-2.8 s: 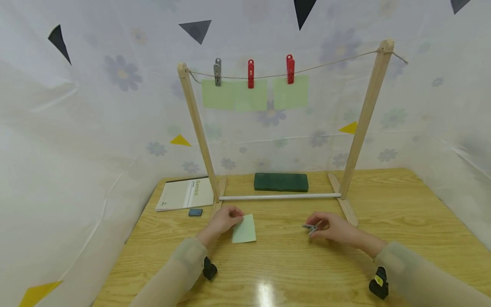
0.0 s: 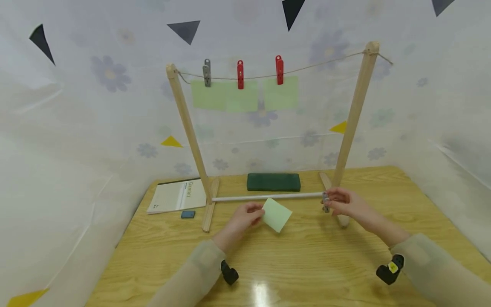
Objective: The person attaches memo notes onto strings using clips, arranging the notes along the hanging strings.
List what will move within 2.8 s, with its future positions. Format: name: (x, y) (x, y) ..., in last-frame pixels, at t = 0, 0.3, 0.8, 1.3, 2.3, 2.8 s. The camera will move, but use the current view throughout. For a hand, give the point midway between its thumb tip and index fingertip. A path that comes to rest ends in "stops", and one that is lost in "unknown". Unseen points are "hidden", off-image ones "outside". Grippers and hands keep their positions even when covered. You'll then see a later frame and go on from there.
light green memo note: (276, 215) (280, 208) (288, 191) (298, 174) (306, 139) (311, 126)
gray clothespin clip: (326, 202) (330, 195) (333, 173) (340, 152) (357, 107) (358, 88)
left hand: (267, 209) (271, 203) (278, 187) (287, 169) (294, 138) (299, 125)
right hand: (328, 198) (333, 191) (336, 169) (344, 147) (364, 102) (367, 82)

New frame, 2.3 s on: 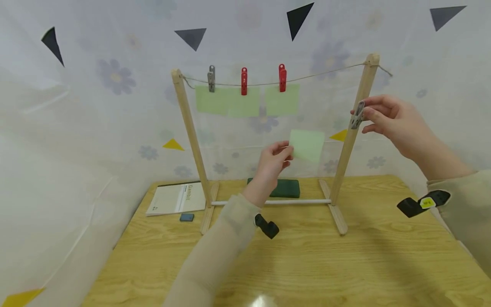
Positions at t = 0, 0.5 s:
light green memo note: (306, 146) (312, 133)
gray clothespin clip: (357, 116) (358, 98)
left hand: (295, 144) (299, 132)
right hand: (364, 111) (367, 92)

